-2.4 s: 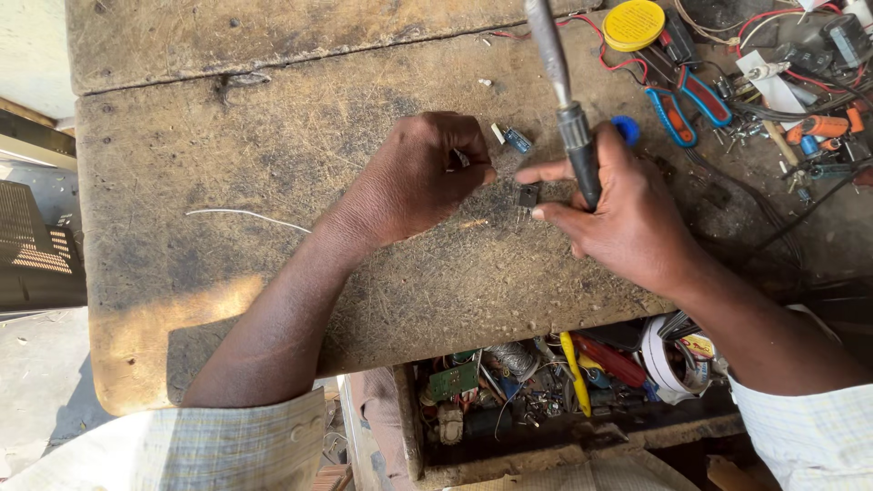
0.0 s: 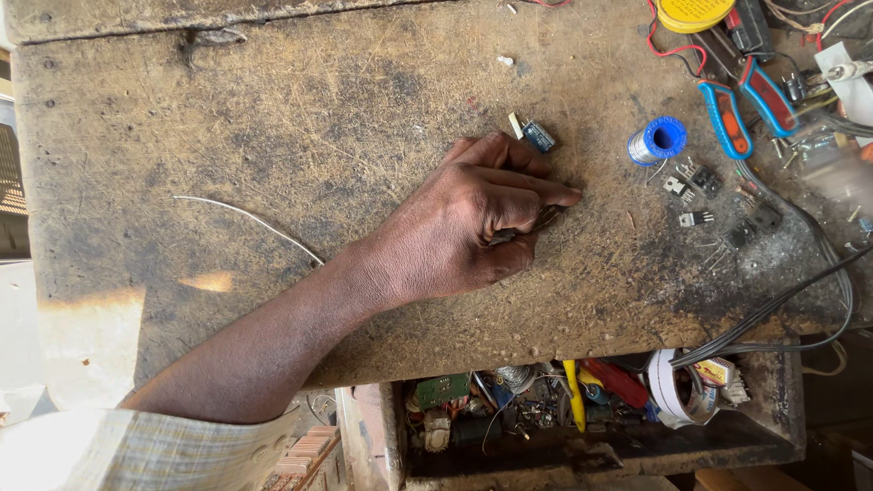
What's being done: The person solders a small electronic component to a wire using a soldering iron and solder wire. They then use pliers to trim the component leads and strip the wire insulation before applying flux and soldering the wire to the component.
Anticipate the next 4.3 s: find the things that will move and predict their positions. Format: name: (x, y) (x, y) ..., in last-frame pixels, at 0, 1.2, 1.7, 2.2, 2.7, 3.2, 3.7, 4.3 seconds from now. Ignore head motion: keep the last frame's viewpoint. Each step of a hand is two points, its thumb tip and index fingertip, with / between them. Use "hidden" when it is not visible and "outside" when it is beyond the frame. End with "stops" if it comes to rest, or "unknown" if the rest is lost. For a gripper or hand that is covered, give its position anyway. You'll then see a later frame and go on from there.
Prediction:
soldering iron: hidden (798, 280) (809, 278) (814, 281) (814, 288) stops
black three-legged transistor: (502, 237) hidden hidden hidden hidden hidden hidden (591, 195)
left hand: (533, 258)/(506, 249) (604, 235)/(577, 224) (626, 230)/(597, 222) (636, 222)/(603, 214) (626, 233)/(609, 218) (612, 234)/(602, 219) (612, 226)/(588, 216) (620, 223)/(600, 213)
right hand: (849, 357)/(858, 327) (843, 343)/(865, 301) (852, 339)/(869, 300) (853, 349)/(868, 290) (852, 360)/(864, 310) (837, 364)/(852, 312) (856, 355)/outside (854, 355)/outside

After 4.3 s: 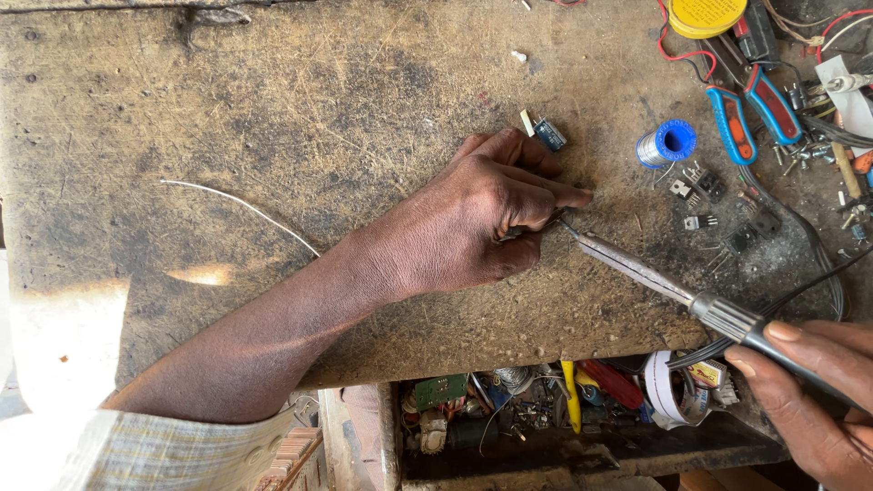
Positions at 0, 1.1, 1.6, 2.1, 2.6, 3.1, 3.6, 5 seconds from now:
soldering iron: (718, 314) (718, 308) (729, 308) (729, 305) (724, 310) (720, 313) (718, 315) (756, 301)
black three-legged transistor: (513, 233) (519, 229) (519, 228) (525, 226) (527, 226) (525, 226) (524, 226) (488, 233)
left hand: (541, 258)/(521, 250) (546, 253)/(523, 245) (544, 253)/(526, 246) (553, 252)/(533, 244) (554, 252)/(531, 244) (552, 253)/(526, 246) (551, 255)/(523, 246) (517, 261)/(507, 250)
right hand: (751, 374)/(769, 330) (748, 383)/(754, 341) (764, 373)/(782, 324) (761, 363)/(783, 320) (751, 384)/(756, 352) (747, 380)/(755, 346) (741, 389)/(749, 359) (773, 346)/(808, 334)

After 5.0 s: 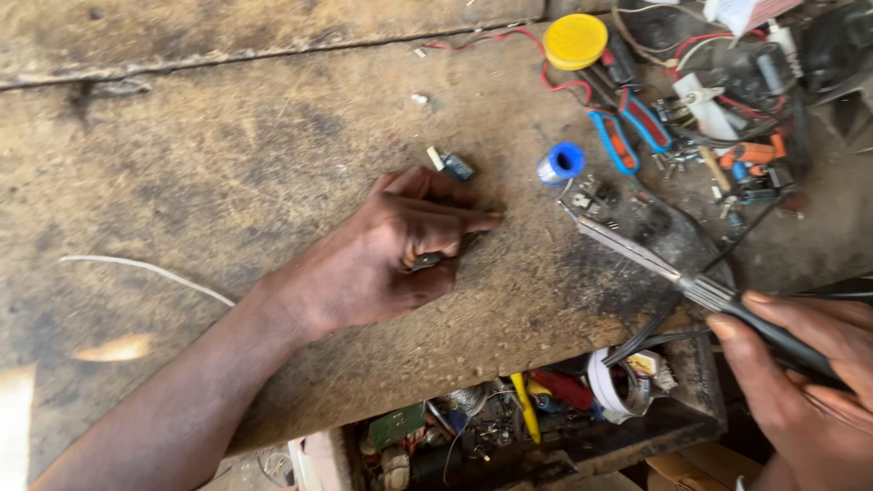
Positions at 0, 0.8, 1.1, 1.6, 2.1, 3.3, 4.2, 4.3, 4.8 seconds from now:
soldering iron: (705, 291) (699, 283) (715, 283) (670, 303) (645, 302) stops
black three-legged transistor: (428, 259) (433, 255) (441, 247) (447, 242) stops
left hand: (464, 284)/(450, 274) (466, 266)/(450, 267) (468, 274)/(440, 264) (474, 268)/(443, 258) stops
right hand: (729, 334)/(759, 317) (727, 323)/(744, 315) (746, 328)/(759, 310) (703, 342)/(721, 317) (675, 343)/(688, 309) (676, 340)/(686, 301) (671, 348)/(682, 308) (670, 349)/(677, 309) (668, 343)/(682, 302)

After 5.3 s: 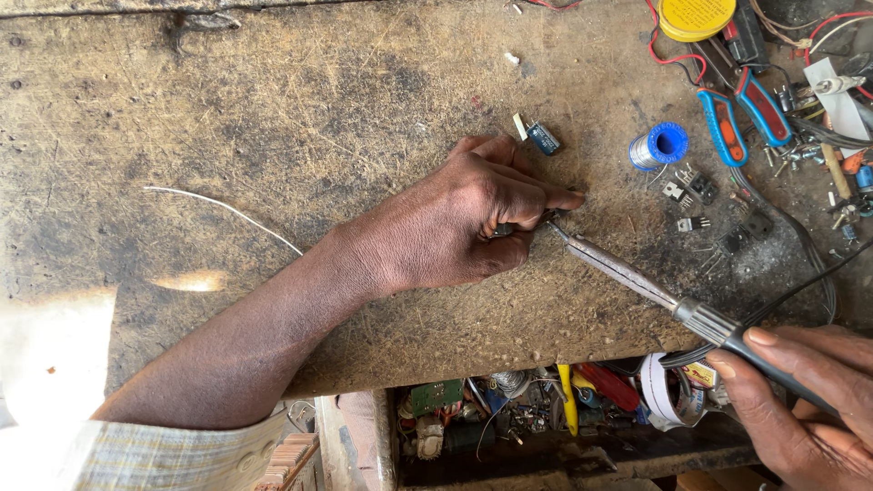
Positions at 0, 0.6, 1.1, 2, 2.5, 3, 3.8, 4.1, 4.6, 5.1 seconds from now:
soldering iron: (701, 321) (702, 319) (702, 319) (771, 314) outside outside outside outside stops
black three-legged transistor: (503, 229) (505, 228) (506, 227) (505, 224) (486, 222) (492, 204) (573, 157) (571, 121) (582, 111) (590, 103)
left hand: (530, 257)/(497, 243) (533, 253)/(497, 239) (535, 255)/(499, 240) (537, 252)/(504, 239) (515, 235)/(513, 237) (518, 223)/(506, 221) (536, 155)/(549, 149) (534, 164)/(536, 162) (539, 169)/(535, 170) (546, 178)/(566, 144)
right hand: (727, 373)/(754, 328) (726, 368)/(757, 324) (725, 366)/(759, 325) (798, 362)/(823, 339) outside outside (582, 193)/(607, 119) (595, 150)/(601, 124) (602, 128)/(613, 116) (606, 124)/(614, 121)

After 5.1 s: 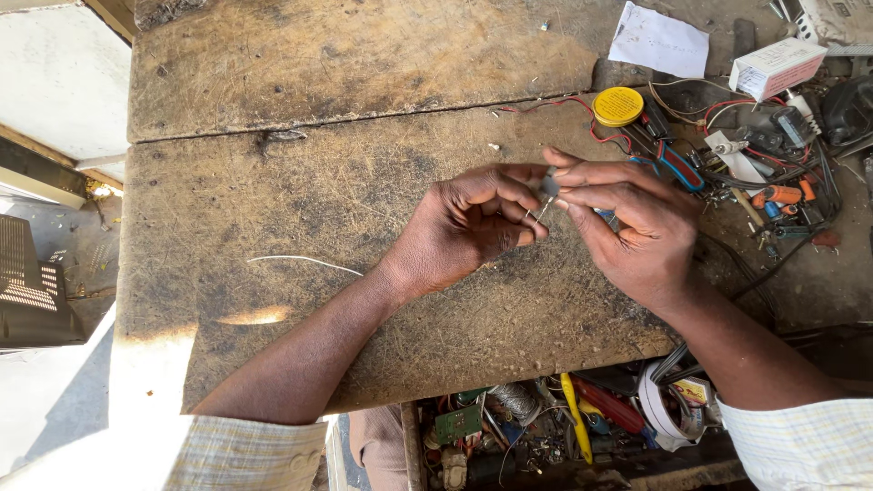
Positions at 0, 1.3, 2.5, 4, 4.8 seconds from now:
black three-legged transistor: (551, 185) (539, 174) (537, 170) (553, 158) (558, 160)
pliers with blue and red handles: (660, 155) (682, 157) (760, 152) (589, 226) (584, 228)
left hand: (529, 238)/(539, 214) (518, 226)/(543, 193) (517, 220)/(540, 188) (521, 222)/(553, 174) (520, 228)/(555, 175)
right hand: (565, 199)/(568, 196) (706, 162)/(719, 152) (742, 192)/(761, 184) (570, 240)/(590, 224) (561, 242)/(579, 228)

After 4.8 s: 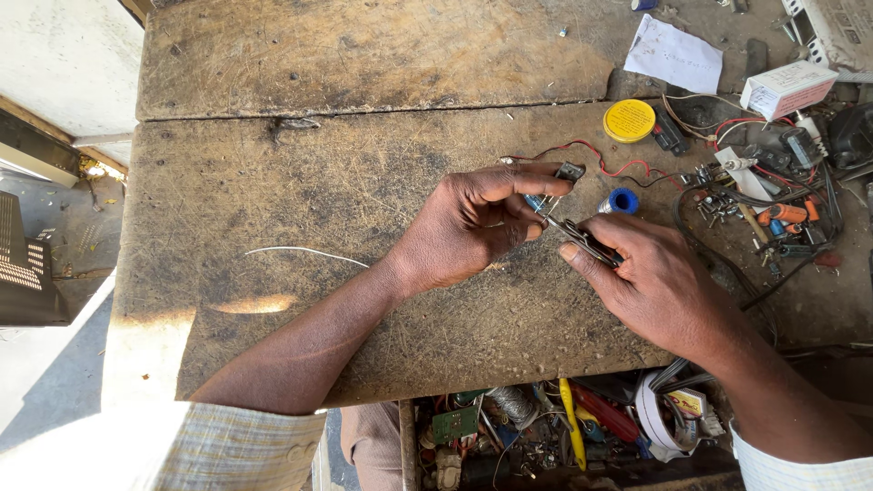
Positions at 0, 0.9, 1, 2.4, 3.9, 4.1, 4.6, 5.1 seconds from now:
black three-legged transistor: (569, 173) (565, 176) (566, 178) (591, 200) (567, 225) stops
pliers with blue and red handles: (589, 243) (585, 245) (584, 246) (643, 175) (588, 120) (606, 119) (591, 124) (537, 137)
white wire: (351, 261) (351, 261) (351, 261) (351, 261) (344, 259) (345, 257) (332, 265) (465, 109)
left hand: (525, 239)/(565, 187) (519, 239)/(562, 192) (523, 238)/(563, 190) (527, 236)/(549, 174) (499, 177)/(511, 176) (490, 163)/(501, 161) (475, 141)/(479, 153) (455, 132)/(462, 140)
right hand: (566, 255)/(584, 242) (566, 258)/(591, 258) (567, 258)/(597, 261) (599, 208)/(602, 200) (551, 133)/(551, 109) (590, 115)/(573, 87) (577, 122)/(560, 110) (545, 164)/(540, 149)

